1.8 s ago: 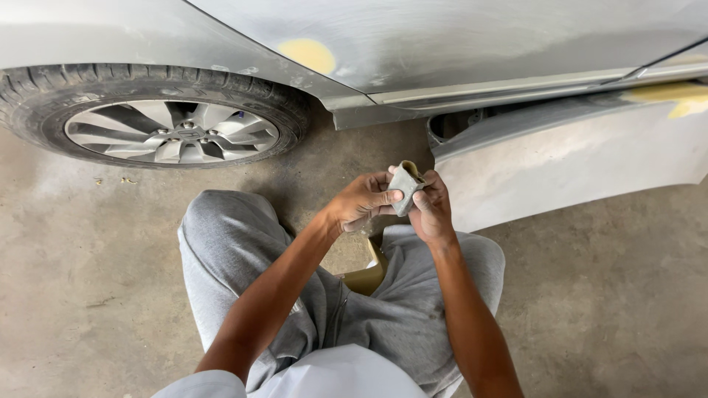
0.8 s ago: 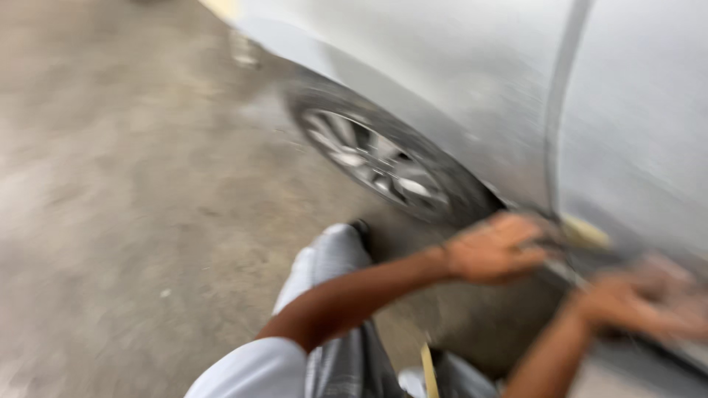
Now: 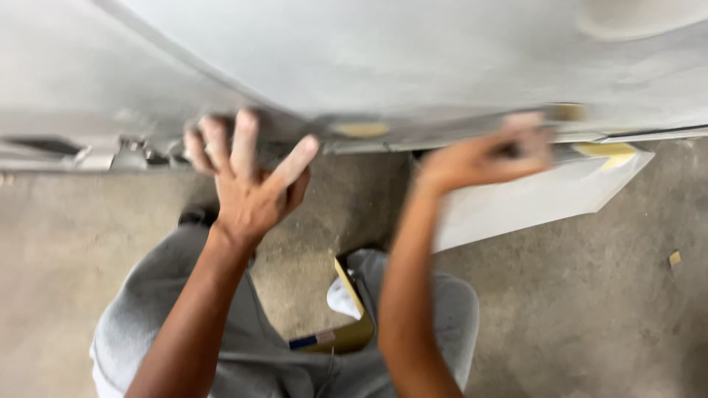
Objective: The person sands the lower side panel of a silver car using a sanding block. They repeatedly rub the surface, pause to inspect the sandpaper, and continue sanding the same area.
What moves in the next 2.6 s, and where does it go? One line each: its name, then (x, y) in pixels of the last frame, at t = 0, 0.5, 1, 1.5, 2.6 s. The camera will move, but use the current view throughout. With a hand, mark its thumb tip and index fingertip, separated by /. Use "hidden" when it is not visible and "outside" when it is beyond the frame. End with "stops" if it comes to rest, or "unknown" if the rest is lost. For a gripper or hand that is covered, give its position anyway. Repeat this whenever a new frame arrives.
sanding block wrapped in gray sandpaper: (542, 122) (469, 117) (393, 109) (382, 112) (526, 103)
left hand: (296, 151)/(314, 137) (285, 155)/(307, 144) (288, 160)/(277, 155) (300, 179)/(297, 143) (307, 169)/(305, 118)
right hand: (522, 137)/(530, 139) (477, 129)/(496, 133) (452, 113)/(486, 111) (393, 137)/(396, 143) (456, 114)/(464, 115)

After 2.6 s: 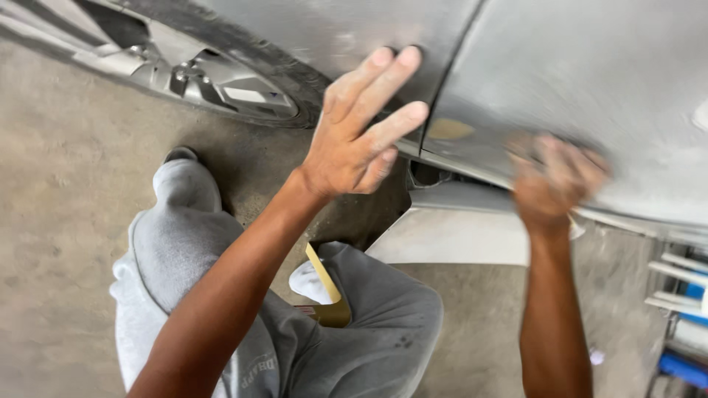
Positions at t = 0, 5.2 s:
sanding block wrapped in gray sandpaper: (559, 155) (457, 131)
left hand: (393, 146)/(417, 101) (588, 82)/(666, 92)
right hand: (496, 145)/(504, 148) (458, 129)/(483, 138)

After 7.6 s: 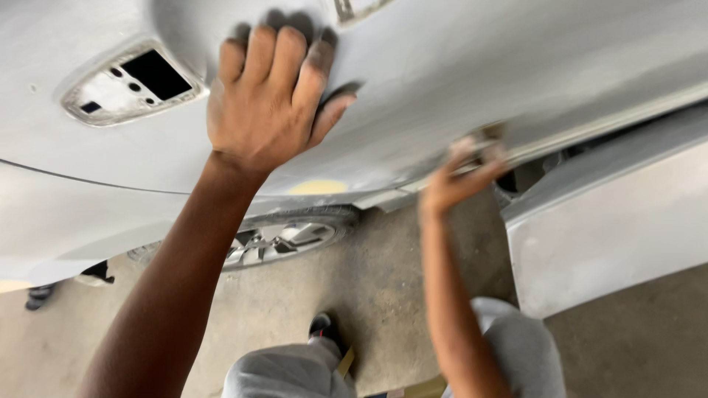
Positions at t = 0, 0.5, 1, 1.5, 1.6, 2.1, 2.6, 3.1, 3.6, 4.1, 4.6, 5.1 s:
sanding block wrapped in gray sandpaper: (478, 148) (388, 173) (333, 193) (370, 173) (463, 136) (514, 136) (625, 99) (579, 95) (511, 90) (450, 117) (522, 112) (618, 92)
left hand: (341, 98)/(310, 45) (341, 101)/(315, 49) (338, 105)/(319, 47) (343, 102)/(329, 41) (342, 102)/(329, 42) (354, 104)/(331, 42) (327, 112)/(285, 65) (324, 109)/(292, 49) (337, 101)/(318, 40) (349, 103)/(333, 34) (363, 94)/(351, 48) (371, 87)/(352, 54)
right hand: (465, 139)/(481, 136) (400, 162)/(421, 157) (384, 160)/(390, 151) (378, 170)/(404, 152) (435, 147)/(461, 137) (476, 140)/(500, 135) (578, 101)/(589, 100) (535, 101)/(571, 100) (500, 94)/(548, 80) (513, 91)/(580, 59) (537, 103)/(576, 77) (585, 90)/(628, 77)

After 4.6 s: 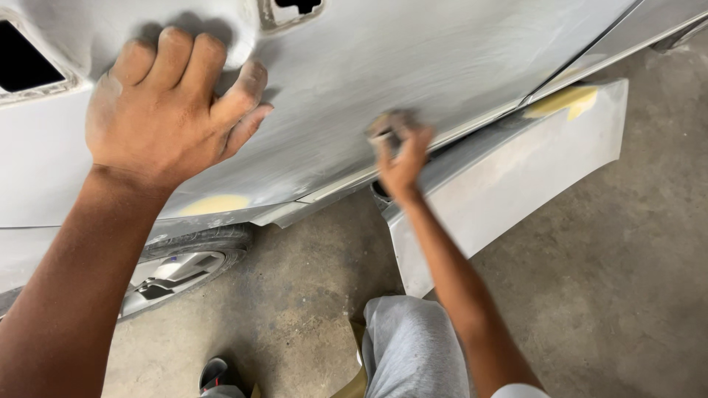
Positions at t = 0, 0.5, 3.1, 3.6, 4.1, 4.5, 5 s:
sanding block wrapped in gray sandpaper: (388, 129) (446, 116) (404, 119) (390, 124) (328, 160) (364, 144) (283, 183)
right hand: (398, 122)/(420, 104) (426, 114)/(450, 106) (365, 137)/(388, 127) (351, 142)/(374, 134) (335, 152)/(366, 139) (333, 156)/(357, 150) (296, 174)/(318, 159)

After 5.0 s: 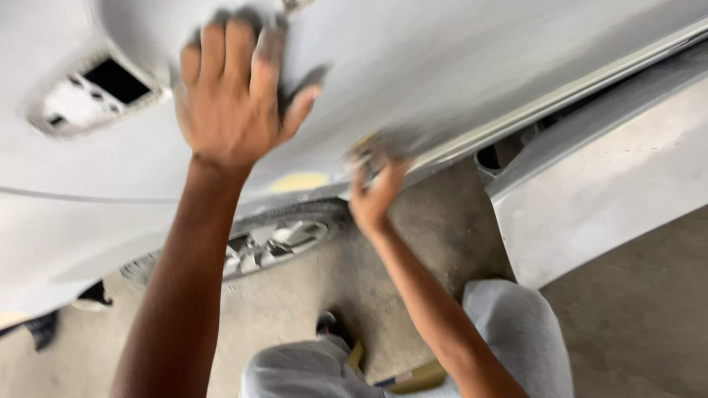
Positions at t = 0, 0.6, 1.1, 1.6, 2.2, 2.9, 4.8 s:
sanding block wrapped in gray sandpaper: (367, 158) (383, 143) (434, 113) (478, 91) (339, 164) (440, 104) (376, 145)
left hand: (307, 88)/(263, 31) (296, 93)/(248, 43) (293, 97)/(247, 43) (282, 108)/(234, 53) (281, 96)/(230, 46) (308, 89)/(260, 36) unknown
right hand: (380, 149)/(403, 131) (379, 149)/(386, 131) (405, 123)/(420, 114) (434, 118)/(454, 116) (359, 160)/(375, 146) (410, 117)/(428, 116) (384, 138)/(410, 126)

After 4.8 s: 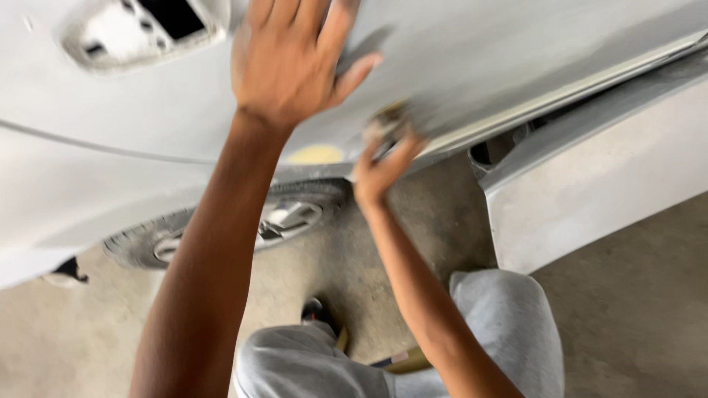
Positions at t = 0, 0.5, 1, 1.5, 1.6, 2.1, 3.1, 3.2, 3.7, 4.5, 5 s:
sanding block wrapped in gray sandpaper: (387, 128) (353, 151) (393, 134) (456, 110) (476, 100) (407, 137) (350, 175) (346, 197) (465, 233) (392, 266) (386, 270)
right hand: (396, 122)/(423, 112) (359, 142)/(373, 123) (400, 132)/(413, 120) (417, 124)/(438, 111) (431, 121)/(455, 113) (415, 128)/(438, 118) (344, 166)/(354, 160) (336, 189)/(347, 174) (491, 216)/(467, 193) (398, 269)/(399, 263) (391, 270)/(400, 269)

